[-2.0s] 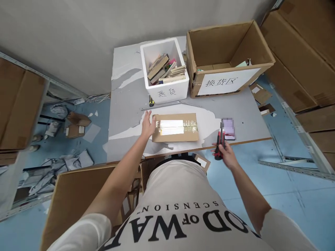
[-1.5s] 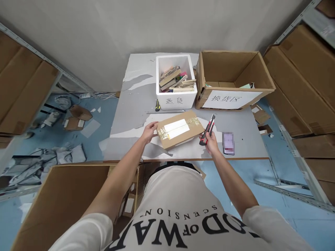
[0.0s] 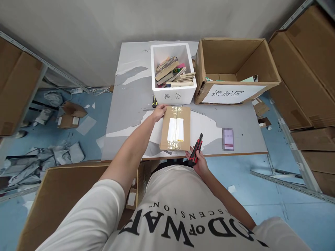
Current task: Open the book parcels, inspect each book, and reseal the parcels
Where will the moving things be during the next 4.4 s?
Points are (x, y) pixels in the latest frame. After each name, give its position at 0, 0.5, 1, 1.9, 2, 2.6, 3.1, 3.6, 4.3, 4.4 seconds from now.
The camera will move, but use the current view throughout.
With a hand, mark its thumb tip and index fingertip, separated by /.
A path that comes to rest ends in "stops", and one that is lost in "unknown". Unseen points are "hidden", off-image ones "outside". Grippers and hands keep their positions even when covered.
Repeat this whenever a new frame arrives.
red and black utility knife: (196, 151) (204, 125) (204, 124) (204, 140) (205, 140) (208, 144) (215, 142) (205, 137) (199, 143) (199, 143)
left hand: (168, 107)/(169, 106) (150, 126)/(150, 126) (152, 138)/(149, 133) (176, 144)/(170, 125) (176, 144)/(170, 125) unknown
right hand: (197, 150)/(195, 148) (203, 123)/(202, 123) (201, 123)/(201, 121) (204, 141)/(206, 132) (204, 141)/(205, 132) (206, 147)/(202, 137) (217, 146)/(220, 137) (205, 141)/(209, 135) (183, 110)/(188, 109) (183, 108)/(189, 104)

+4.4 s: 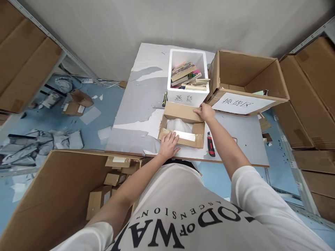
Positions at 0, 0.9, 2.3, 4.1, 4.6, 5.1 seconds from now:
white foam wrapping sheet: (180, 125) (180, 125) (180, 125) hidden (168, 130) (165, 127)
left hand: (179, 149)/(179, 136) (167, 141)/(165, 120) (174, 141)/(170, 138) (169, 148)/(160, 124) (169, 145)/(161, 123) (170, 142)/(160, 122)
right hand: (194, 110)/(200, 108) (188, 140)/(190, 133) (197, 143)/(198, 142) unknown

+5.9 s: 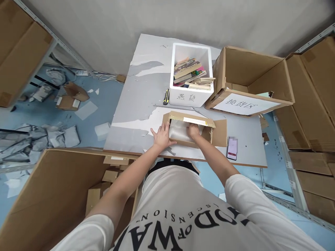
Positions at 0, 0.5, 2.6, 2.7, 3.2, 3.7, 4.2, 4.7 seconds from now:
small taped cardboard parcel: (190, 130) (189, 129) (189, 124) (189, 125) (190, 124) (194, 125) (195, 136) (182, 132)
white illustrated book: hidden hidden hidden hidden hidden (182, 128) (196, 114) (195, 116)
white foam wrapping sheet: (181, 131) (181, 133) hidden hidden hidden (185, 127) (203, 113) (202, 95)
left hand: (176, 142)/(169, 122) (176, 143)/(168, 122) (177, 142)/(173, 140) (177, 142)/(174, 140) (178, 139)/(173, 138) (178, 139)/(174, 137) (185, 137)/(173, 115) (180, 105)/(179, 103)
right hand: (188, 128)/(189, 125) (191, 143)/(191, 135) unknown

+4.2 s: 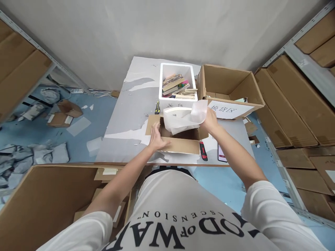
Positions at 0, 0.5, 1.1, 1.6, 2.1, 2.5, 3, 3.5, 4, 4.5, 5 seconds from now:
small taped cardboard parcel: (178, 136) (161, 129) stops
white illustrated book: (182, 119) (179, 119) (181, 120) (192, 126) (188, 122) (188, 128) (187, 133) (189, 136) (186, 143) (182, 113) (184, 122)
white foam wrapping sheet: (186, 117) (181, 101) (154, 102) (130, 135) (136, 137) stops
left hand: (174, 140)/(162, 121) (165, 110)/(165, 110) (144, 110)/(144, 110) (126, 143)/(113, 143) (167, 144)/(168, 141) (165, 146)/(165, 143) (162, 149)/(160, 139) (164, 154)/(160, 141) (155, 150)/(153, 148) (164, 84)/(163, 86) unknown
right hand: (195, 114)/(196, 112) (205, 118)/(215, 103) (195, 137)/(195, 129) (201, 142)/(201, 137) (195, 142)/(196, 133) (216, 120)/(220, 105) (218, 115)/(211, 110) (220, 116)/(214, 111) (215, 120)/(210, 115) (198, 140)/(198, 128) (199, 142)/(197, 133)

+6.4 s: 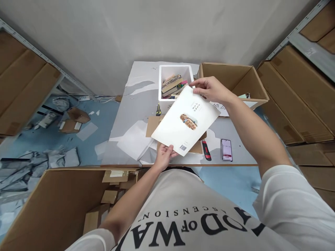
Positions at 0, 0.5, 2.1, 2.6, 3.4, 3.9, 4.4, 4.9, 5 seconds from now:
small taped cardboard parcel: (170, 134) (170, 134) (170, 134) (170, 134) (170, 134) (180, 133) (179, 134) stops
white illustrated book: (186, 121) (189, 126) (189, 127) (182, 69) (171, 79) stops
left hand: (173, 146)/(172, 143) (175, 149)/(174, 147) (178, 152)/(179, 156) (160, 144)/(162, 141) (159, 146)/(157, 146) (163, 147)/(161, 146) (167, 143)/(165, 142) (159, 148)/(158, 142) (159, 149)/(158, 143)
right hand: (193, 92)/(189, 88) (202, 102)/(197, 100) (194, 105)/(194, 107) (192, 67)/(193, 70) (206, 112)/(206, 116) (218, 187)/(219, 189) (197, 155)/(197, 145) (199, 144)/(197, 137) (199, 142)/(196, 137)

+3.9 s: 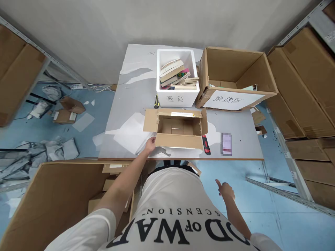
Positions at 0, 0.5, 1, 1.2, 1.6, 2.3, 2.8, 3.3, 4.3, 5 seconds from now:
small taped cardboard parcel: (180, 129) (179, 130) (176, 131) (176, 133) (177, 130) (176, 131) (178, 137) (177, 129) (181, 126) (176, 124)
red and black utility knife: (206, 144) (206, 144) (206, 144) (206, 144) (206, 144) (206, 144) (206, 144) (206, 144) (206, 144) (210, 120)
left hand: (162, 141)/(159, 140) (166, 137)/(164, 136) (158, 143)/(156, 136) (158, 143)/(156, 138) (154, 144)/(154, 137) (156, 143)/(157, 139) (159, 133)/(156, 131) (157, 128)/(154, 128) unknown
right hand: (216, 181)/(217, 183) (197, 149)/(197, 139) (199, 139)/(198, 131) (199, 137)/(197, 132) (201, 140)/(200, 134) (195, 143)/(193, 144) (200, 130)/(203, 140) (195, 126)/(195, 134) (198, 127)/(197, 133) (211, 129)/(211, 121)

